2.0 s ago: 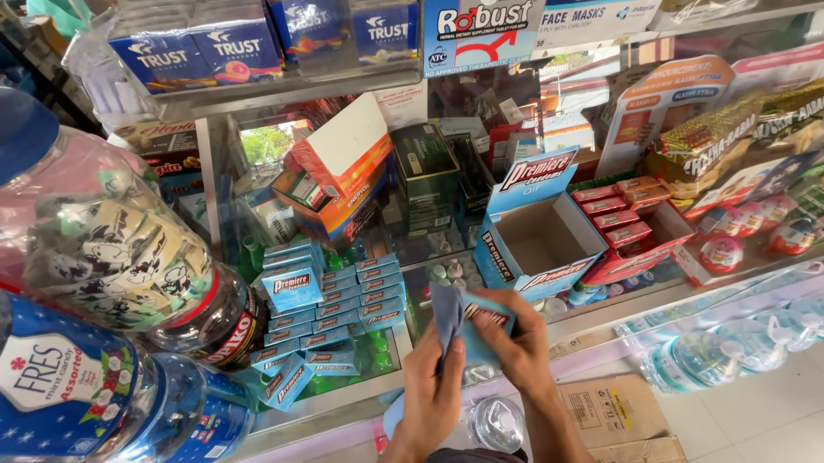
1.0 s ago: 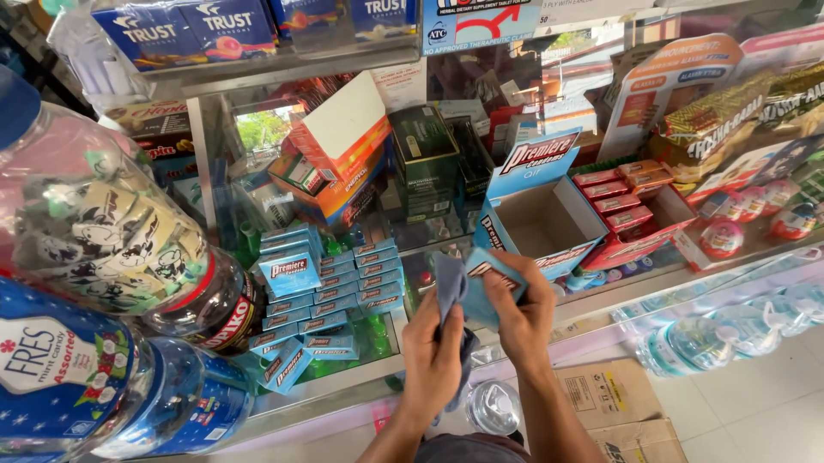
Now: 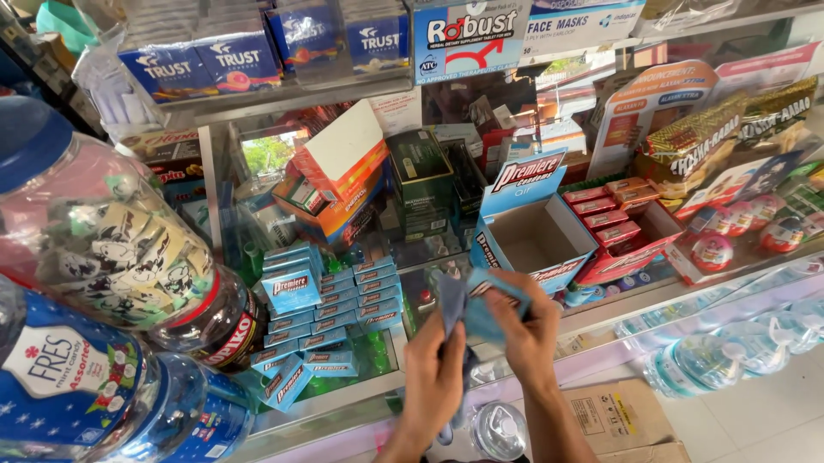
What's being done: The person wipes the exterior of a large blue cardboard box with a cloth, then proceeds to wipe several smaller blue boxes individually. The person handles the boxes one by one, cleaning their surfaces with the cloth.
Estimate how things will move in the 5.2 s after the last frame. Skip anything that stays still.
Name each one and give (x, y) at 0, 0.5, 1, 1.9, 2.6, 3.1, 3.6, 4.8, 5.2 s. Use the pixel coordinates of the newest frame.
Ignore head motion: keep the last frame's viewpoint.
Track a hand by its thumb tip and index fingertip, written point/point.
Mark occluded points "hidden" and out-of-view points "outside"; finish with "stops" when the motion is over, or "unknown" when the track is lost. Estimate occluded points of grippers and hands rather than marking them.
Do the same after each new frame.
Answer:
blue-gray cloth: (451, 304) (435, 305) (415, 279) (431, 333) (447, 344) (445, 357) (445, 359) (469, 335) (484, 379)
small blue Premiere box: (494, 305) (470, 296) (457, 301) (449, 308) (449, 302) (454, 315) (438, 296) (499, 302) (473, 277)
left hand: (456, 324)/(463, 315) (443, 328)/(462, 317) (434, 319)/(452, 311) (420, 327)/(433, 312) (427, 330)/(443, 316) (432, 317)/(439, 306) (425, 315)/(438, 306) (493, 308)/(463, 297) (463, 257)/(440, 247)
right hand: (486, 300)/(483, 281) (490, 306)/(509, 272) (477, 310)/(498, 276) (467, 309)/(475, 293) (464, 309)/(473, 287) (461, 312)/(474, 271) (456, 314)/(473, 289) (510, 309)/(498, 292) (485, 254)/(473, 244)

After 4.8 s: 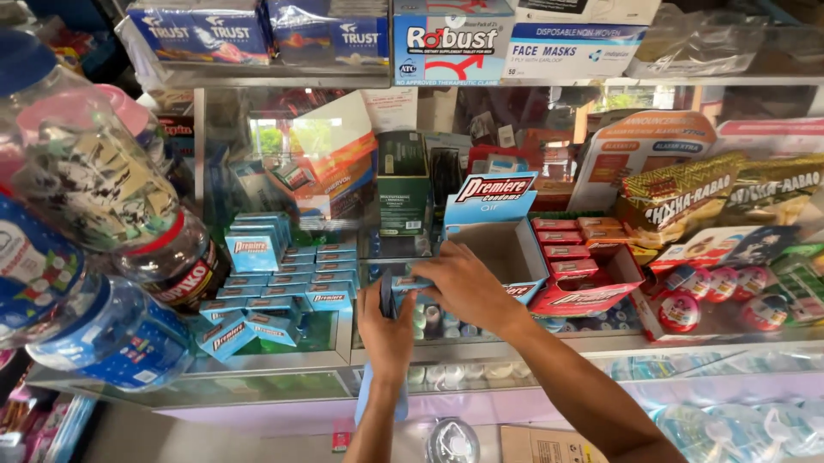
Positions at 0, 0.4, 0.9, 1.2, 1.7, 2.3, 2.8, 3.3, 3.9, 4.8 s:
blue-gray cloth: (385, 309) (398, 355) (395, 340) (389, 342) (392, 341) (390, 345) (388, 313) (376, 341) (368, 330) (370, 336)
small blue Premiere box: (412, 283) (408, 260) (404, 240) (402, 230) (401, 232) (408, 246) (414, 258) stops
small blue Premiere box: (331, 300) (331, 300) (331, 300) (331, 300) (331, 300) (331, 300) (331, 300) (331, 300) (343, 298) (364, 308)
left hand: (414, 291)/(389, 274) (406, 241)/(388, 227) (406, 241)/(396, 233) (406, 243)/(397, 241) (404, 244)/(393, 238) (393, 256)/(386, 251) (378, 288)/(387, 289) (337, 307)/(325, 279) (329, 309)/(325, 292) (339, 293)/(360, 267)
right hand: (424, 293)/(415, 274) (433, 244)/(423, 233) (424, 235)/(422, 232) (423, 238)/(422, 233) (422, 238)/(421, 233) (413, 239)/(411, 229) (384, 295)/(387, 275) (399, 283)/(396, 284) (408, 292)/(391, 288) (378, 322)/(363, 299)

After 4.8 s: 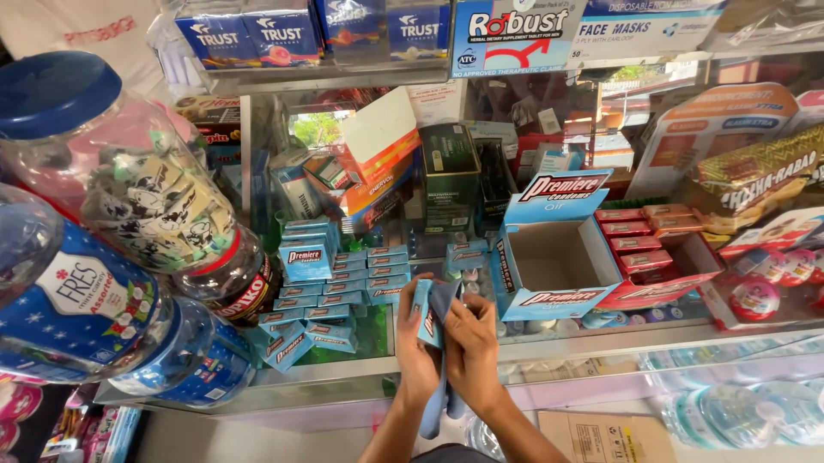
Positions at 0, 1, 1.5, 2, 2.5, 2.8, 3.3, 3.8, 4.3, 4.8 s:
blue-gray cloth: (444, 347) (457, 325) (433, 323) (444, 325) (436, 338) (440, 338) (437, 337) (452, 339) (458, 355) (452, 357)
small blue Premiere box: (425, 315) (442, 312) (421, 296) (414, 299) (415, 308) (418, 303) (430, 300) (439, 294) (451, 316) (441, 320)
left hand: (414, 306)/(428, 276) (431, 297)/(442, 273) (404, 290)/(417, 265) (386, 286)/(411, 264) (388, 294)/(414, 273) (390, 293)/(417, 274) (398, 287)/(434, 269) (416, 282)/(434, 261) (453, 325)/(453, 288) (446, 329)/(446, 290)
right hand: (449, 332)/(434, 309) (463, 321)/(448, 303) (446, 335)/(426, 318) (450, 314)/(434, 304) (439, 319)/(427, 317) (443, 324)/(437, 323) (445, 330)/(442, 333) (461, 311)/(453, 293) (472, 325)/(458, 310) (468, 335)/(457, 324)

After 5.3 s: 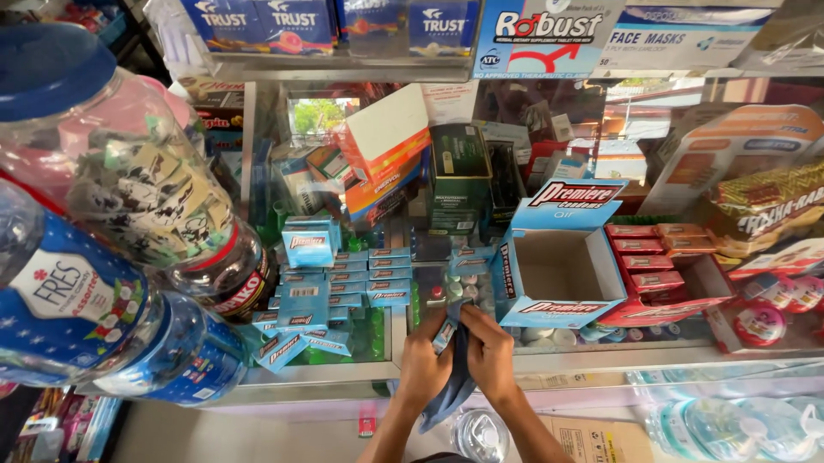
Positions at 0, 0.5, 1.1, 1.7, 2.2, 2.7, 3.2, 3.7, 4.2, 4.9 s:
blue-gray cloth: (453, 373) (456, 367) (458, 397) (449, 413) (440, 400) (449, 401) (456, 398) (453, 405) (457, 398) (463, 369)
small blue Premiere box: (444, 334) (438, 335) (452, 345) (447, 345) (421, 329) (436, 339) (446, 339) (439, 330) (451, 339) (421, 280)
left hand: (449, 339)/(451, 308) (453, 334)/(439, 324) (426, 317)/(451, 308) (438, 321)/(445, 296) (406, 304)/(425, 280) (421, 313)/(441, 290) (438, 317)/(448, 293) (433, 310)/(447, 288) (442, 313)/(452, 292) (373, 265)/(421, 236)
right hand: (473, 332)/(457, 311) (475, 330)/(467, 313) (469, 342)/(460, 318) (463, 358)/(450, 329) (453, 364)/(434, 338) (458, 358)/(439, 329) (466, 342)/(452, 310) (466, 355)/(450, 328) (468, 350)/(454, 323) (492, 334)/(494, 301)

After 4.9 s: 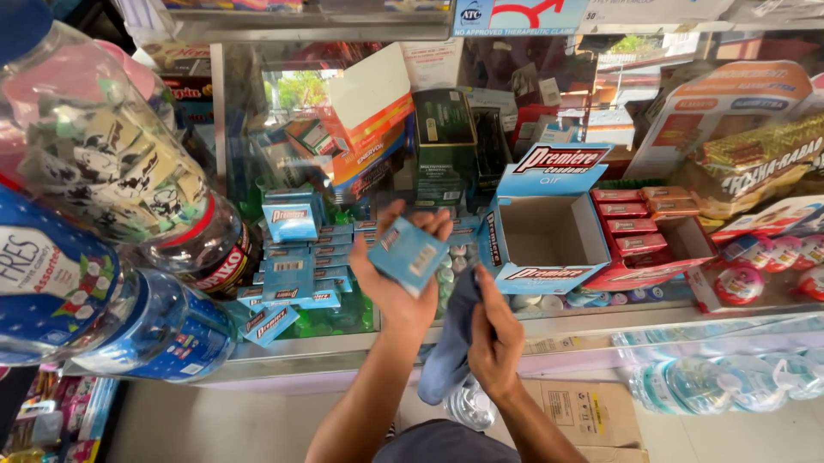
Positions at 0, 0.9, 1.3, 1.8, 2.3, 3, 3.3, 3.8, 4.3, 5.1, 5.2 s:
blue-gray cloth: (451, 341) (462, 324) (464, 314) (464, 315) (459, 331) (465, 352) (463, 349) (460, 349) (455, 356) (442, 336) (446, 338)
small blue Premiere box: (408, 253) (435, 255) (436, 253) (447, 239) (443, 277) (463, 261) (463, 244) stops
left hand: (359, 238)/(408, 209) (392, 224)/(439, 222) (393, 222)/(437, 208) (448, 248)/(408, 195) (452, 290)/(446, 264) (449, 281)/(445, 254) (450, 258)/(438, 231) (450, 255)/(439, 233) (470, 290)/(477, 283) (449, 287)/(452, 278) (447, 294)/(445, 281)
right hand: (479, 307)/(481, 274) (482, 278)/(485, 263) (488, 273)/(480, 254) (522, 274)/(535, 242) (483, 297)/(474, 269) (463, 295)/(479, 267) (460, 293)/(479, 257) (460, 285)/(470, 249) (479, 292)/(480, 289) (466, 322)/(463, 330) (482, 313)/(475, 319)

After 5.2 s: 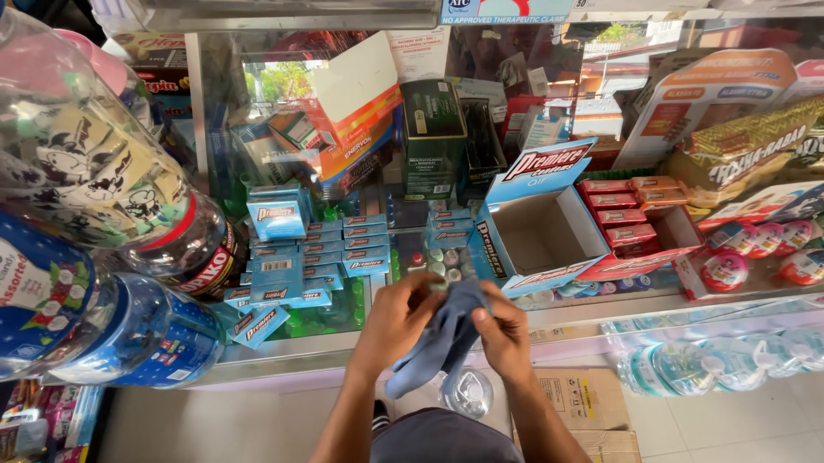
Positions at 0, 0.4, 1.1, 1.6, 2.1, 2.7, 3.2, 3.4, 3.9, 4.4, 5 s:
blue-gray cloth: (440, 337) (452, 302) (391, 285) (396, 305) (431, 292) (424, 310) (421, 313) (421, 309) (418, 298) (418, 306) (416, 309)
small blue Premiere box: (367, 265) (367, 265) (360, 269) (356, 271) (410, 265) (415, 280) (410, 287) (406, 282) (413, 277) (410, 281) (403, 285)
left hand: (439, 292)/(436, 279) (395, 304)/(379, 267) (355, 293)/(351, 259) (362, 287)/(363, 263) (409, 262)/(423, 244) (396, 270)/(420, 260) (398, 281)/(421, 262) (397, 277)/(419, 259) (398, 280)/(422, 265) (392, 278)/(416, 260) (390, 285)/(405, 259)
right hand: (476, 310)/(469, 316) (467, 275)/(450, 265) (382, 278)/(383, 261) (392, 287)/(397, 267) (439, 282)/(440, 253) (431, 332)/(418, 296) (432, 325)/(424, 286) (432, 332)/(420, 293) (433, 331)/(417, 294) (430, 326)/(417, 295) (428, 319)/(416, 283)

